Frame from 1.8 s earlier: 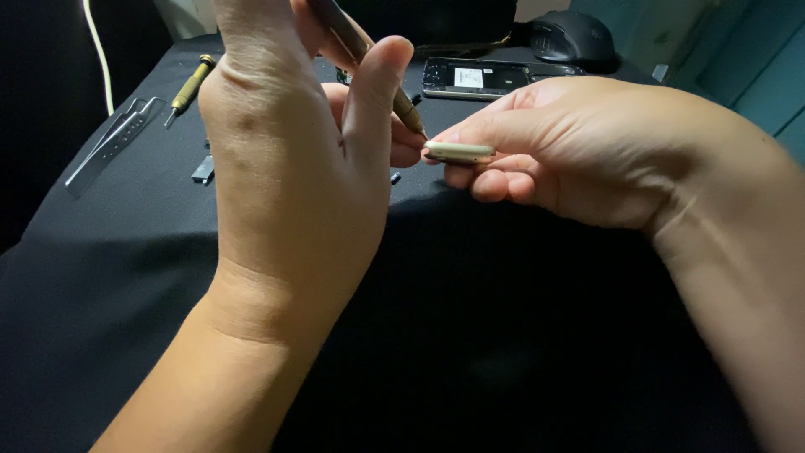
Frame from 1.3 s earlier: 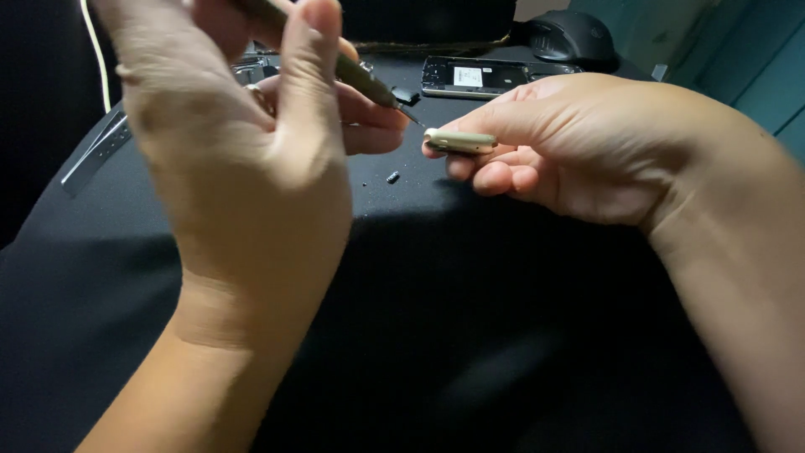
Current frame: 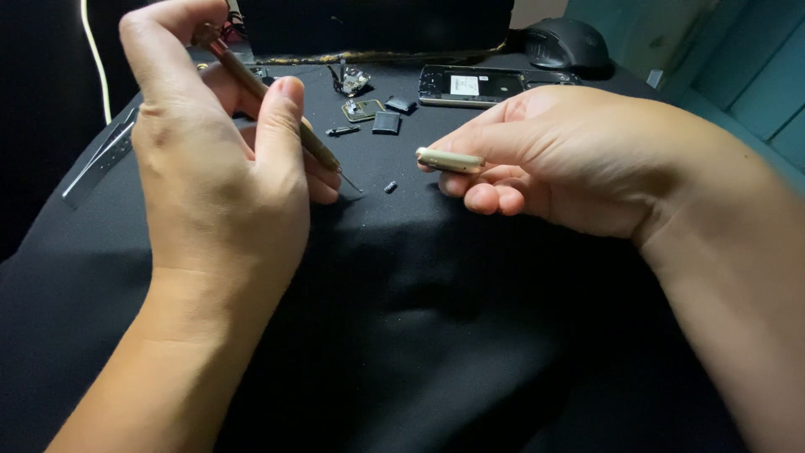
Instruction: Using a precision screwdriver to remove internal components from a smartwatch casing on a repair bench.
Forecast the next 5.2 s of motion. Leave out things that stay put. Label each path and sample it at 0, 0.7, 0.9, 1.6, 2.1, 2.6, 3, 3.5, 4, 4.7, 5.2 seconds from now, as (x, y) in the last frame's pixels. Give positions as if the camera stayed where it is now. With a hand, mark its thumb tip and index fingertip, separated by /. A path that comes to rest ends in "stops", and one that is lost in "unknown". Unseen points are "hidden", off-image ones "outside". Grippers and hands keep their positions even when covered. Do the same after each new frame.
brown precision screwdriver with red band: (259, 93) (255, 107) (250, 105) (246, 104) (251, 105) (250, 106) (250, 106) (288, 39) (340, 72) (362, 71) (387, 84)
left hand: (281, 84)/(232, 28) (288, 75)/(225, 48) (278, 68)/(218, 46) (273, 76)/(225, 50) (283, 77)/(229, 54) (281, 74)/(222, 54) (281, 74)/(222, 50) (294, 23)/outside (386, 37)/outside (406, 52)/outside (422, 59)/outside
right hand: (427, 154)/(448, 182) (427, 166)/(462, 195) (428, 166)/(473, 197) (429, 165)/(483, 194) (431, 166)/(489, 192) (427, 162)/(468, 198) (429, 165)/(483, 195) (429, 153)/(447, 189) (430, 153)/(436, 186) (430, 158)/(470, 182) (430, 155)/(466, 186)

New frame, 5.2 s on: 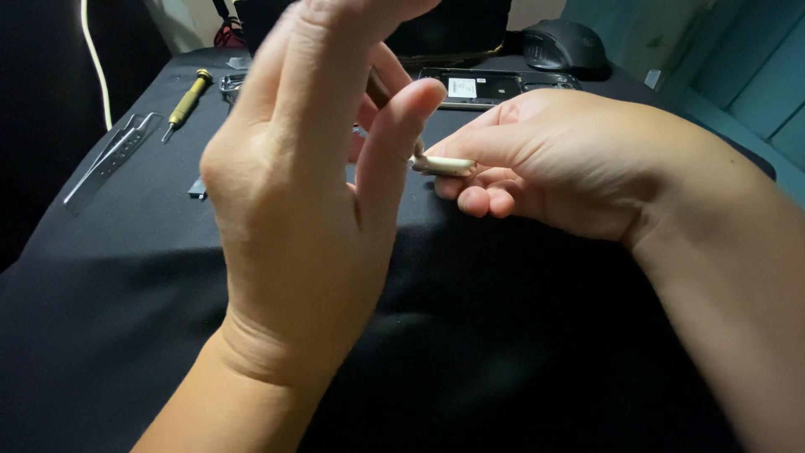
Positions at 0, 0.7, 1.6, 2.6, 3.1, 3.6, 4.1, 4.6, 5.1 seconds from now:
brown precision screwdriver with red band: (379, 92) (401, 103) (392, 96) (407, 105) (409, 119) (406, 111) (403, 105) (402, 109) (399, 118)
left hand: (412, 67)/(378, 9) (360, 101)/(323, 44) (365, 95)/(331, 40) (363, 100)/(326, 43) (374, 111)/(341, 58) (374, 107)/(343, 50) (370, 94)/(338, 35) (366, 91)/(330, 29) (364, 88)/(328, 27)
right hand: (426, 159)/(462, 189) (430, 147)/(433, 174) (427, 145)/(431, 170) (428, 148)/(434, 176) (427, 145)/(427, 175) (427, 155)/(440, 179) (426, 149)/(432, 178) (428, 152)/(434, 174) (428, 153)/(439, 184)

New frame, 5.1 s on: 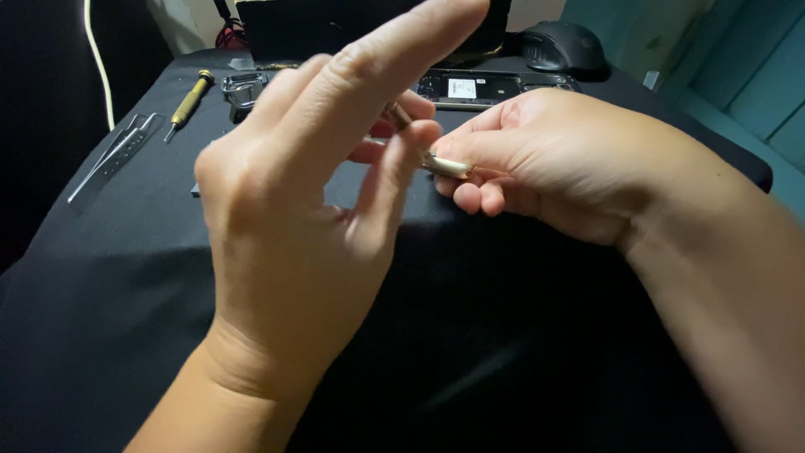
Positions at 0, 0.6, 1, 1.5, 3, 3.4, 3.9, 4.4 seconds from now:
brown precision screwdriver with red band: (399, 118) (270, 54) (279, 69) (285, 75) (276, 74) (279, 75) (328, 95) (176, 76)
silver smartwatch casing: (447, 166) (484, 174) (474, 182) (475, 185) (471, 181) stops
left hand: (364, 89)/(330, 29) (324, 96)/(282, 33) (320, 88)/(279, 25) (322, 88)/(276, 25) (311, 86)/(259, 20) (311, 85)/(258, 16) (352, 110)/outside (150, 32)/(142, 46)
right hand: (427, 154)/(438, 184) (472, 158)/(468, 175) (476, 177)/(463, 178) (465, 181)/(485, 192) (468, 181)/(467, 189) (484, 176)/(459, 166) (455, 211)/(453, 175) (467, 212)/(454, 180)

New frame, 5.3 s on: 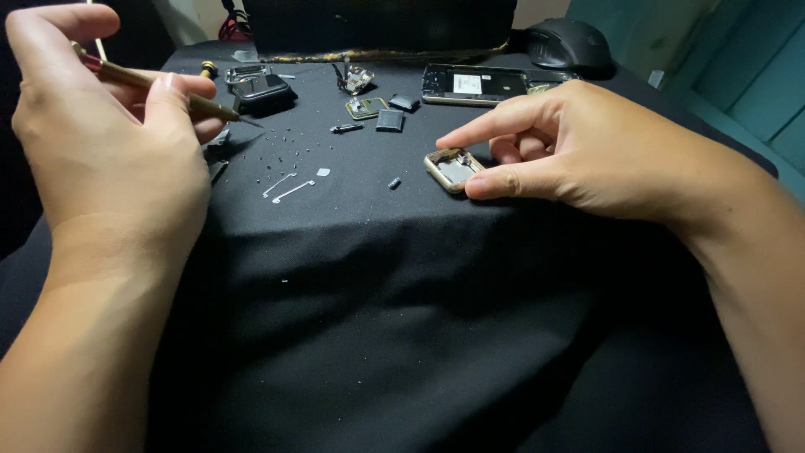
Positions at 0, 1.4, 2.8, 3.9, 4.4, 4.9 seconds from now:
brown precision screwdriver with red band: (145, 82) (301, 90) (313, 96) (313, 96) (344, 98) (347, 97)
silver smartwatch casing: (455, 170) (450, 174) (450, 174) (451, 167) (442, 165) (444, 149)
left hand: (158, 83)/(110, 28) (325, 86)/(279, 4) (335, 95)/(293, 11) (336, 92)/(294, 11) (371, 93)/(331, 23) (373, 93)/(335, 27)
right hand: (465, 190)/(435, 159) (423, 151)/(424, 137) (424, 157)/(430, 145) (453, 194)/(435, 128) (444, 189)/(435, 97) (454, 171)/(444, 87)

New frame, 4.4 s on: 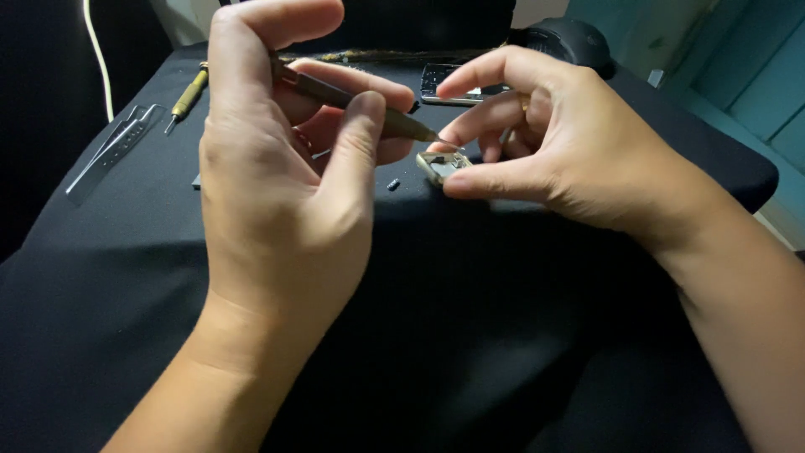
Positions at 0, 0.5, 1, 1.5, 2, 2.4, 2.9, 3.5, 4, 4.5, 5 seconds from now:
brown precision screwdriver with red band: (346, 101) (350, 100) (340, 97) (339, 97) (342, 97) (343, 99) (349, 101) (356, 105) (360, 105) (364, 107) (347, 105)
silver smartwatch casing: (444, 167) (446, 151) stops
left hand: (373, 95)/(333, 26) (376, 96)/(338, 30) (369, 85)/(319, 28) (371, 88)/(317, 28) (373, 85)/(320, 22) (374, 84)/(323, 24) (380, 86)/(335, 26) (382, 90)/(342, 31) (394, 84)/(362, 46) (401, 98)/(389, 70) (392, 92)/(389, 77)
right hand: (446, 191)/(437, 99) (456, 173)/(445, 89) (449, 175)/(439, 90) (448, 173)/(438, 92) (448, 171)/(439, 92) (448, 172)/(439, 94) (447, 173)/(437, 96) (447, 175)/(439, 95) (451, 169)/(451, 99) (454, 158)/(448, 107) (457, 160)/(448, 111)

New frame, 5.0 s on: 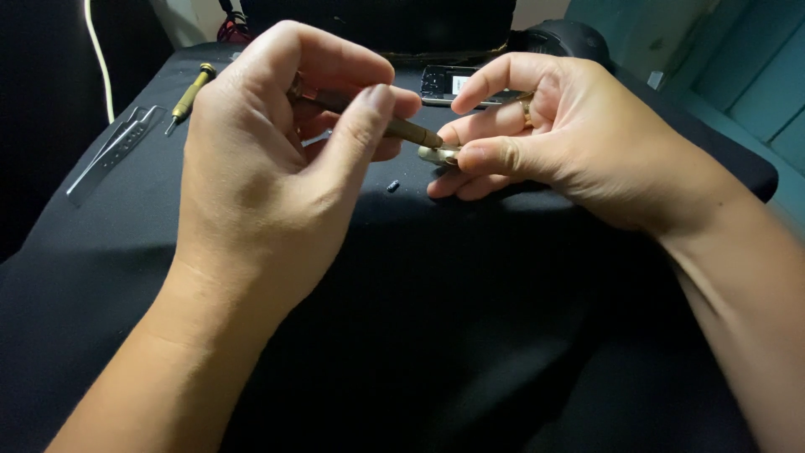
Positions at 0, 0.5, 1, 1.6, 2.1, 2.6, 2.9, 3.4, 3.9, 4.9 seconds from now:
brown precision screwdriver with red band: (346, 107) (370, 117) (366, 111) (341, 142) (269, 117) (359, 59) (381, 75) (378, 76) (373, 78) (372, 87)
silver smartwatch casing: (441, 155) (440, 157) (440, 153) (452, 137) (453, 135) (456, 136) (455, 139) (457, 142) (458, 137) (461, 135)
left hand: (391, 94)/(389, 80) (396, 117)/(399, 96) (390, 98)/(390, 88) (301, 66)/outside (202, 15)/outside outside outside/(347, 7) outside/(342, 10) (399, 36)/(372, 15) (417, 64)/(356, 47)
right hand: (456, 162)/(447, 113) (453, 162)/(449, 121) (452, 161)/(447, 118) (468, 152)/(463, 96) (470, 150)/(465, 95) (481, 151)/(472, 89) (480, 155)/(468, 92) (476, 160)/(470, 93) (476, 159)/(473, 85) (474, 161)/(479, 77)

